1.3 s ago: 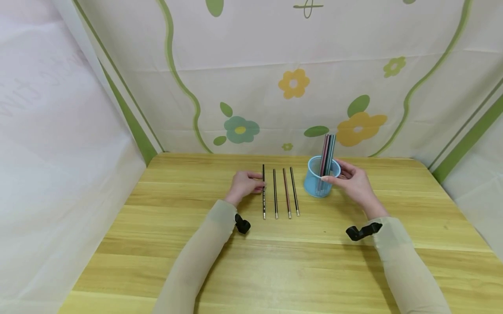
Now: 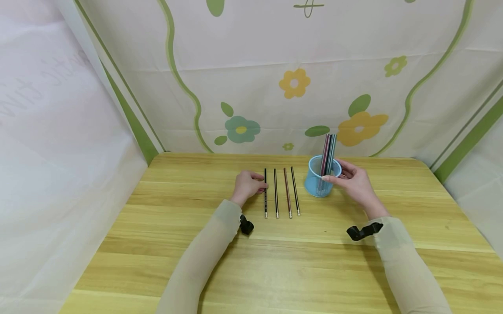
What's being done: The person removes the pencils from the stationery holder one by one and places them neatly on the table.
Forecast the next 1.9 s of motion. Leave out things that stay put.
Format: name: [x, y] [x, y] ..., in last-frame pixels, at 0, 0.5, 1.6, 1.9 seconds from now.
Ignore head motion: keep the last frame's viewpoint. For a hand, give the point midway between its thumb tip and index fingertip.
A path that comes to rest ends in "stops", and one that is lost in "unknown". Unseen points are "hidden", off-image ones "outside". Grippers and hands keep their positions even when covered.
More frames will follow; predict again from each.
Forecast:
left hand: [266, 182] [266, 183] [265, 178] [275, 167]

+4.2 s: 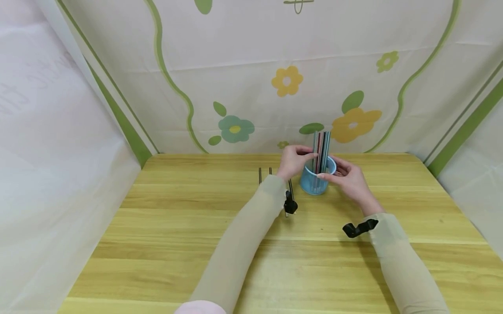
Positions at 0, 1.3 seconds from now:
teal striped pencil: [314, 159] [305, 137]
left hand: [318, 152] [307, 128]

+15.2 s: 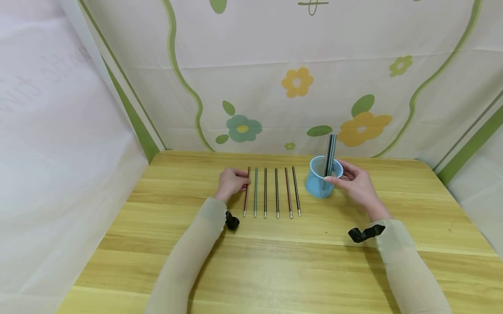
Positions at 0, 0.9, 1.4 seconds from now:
left hand: [249, 179] [247, 176] [260, 166]

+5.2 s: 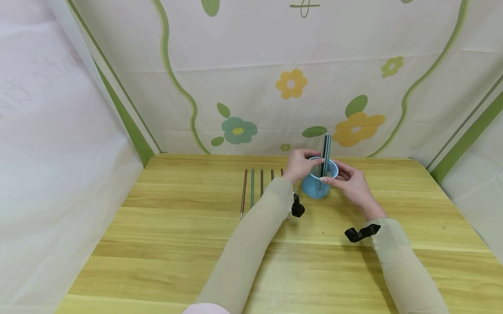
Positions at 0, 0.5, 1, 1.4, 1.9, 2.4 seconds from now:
yellow pencil: [321, 161] [319, 161] [317, 159] [316, 154] [310, 142] [296, 138]
left hand: [325, 157] [322, 156] [319, 153] [319, 148] [312, 136] [298, 132]

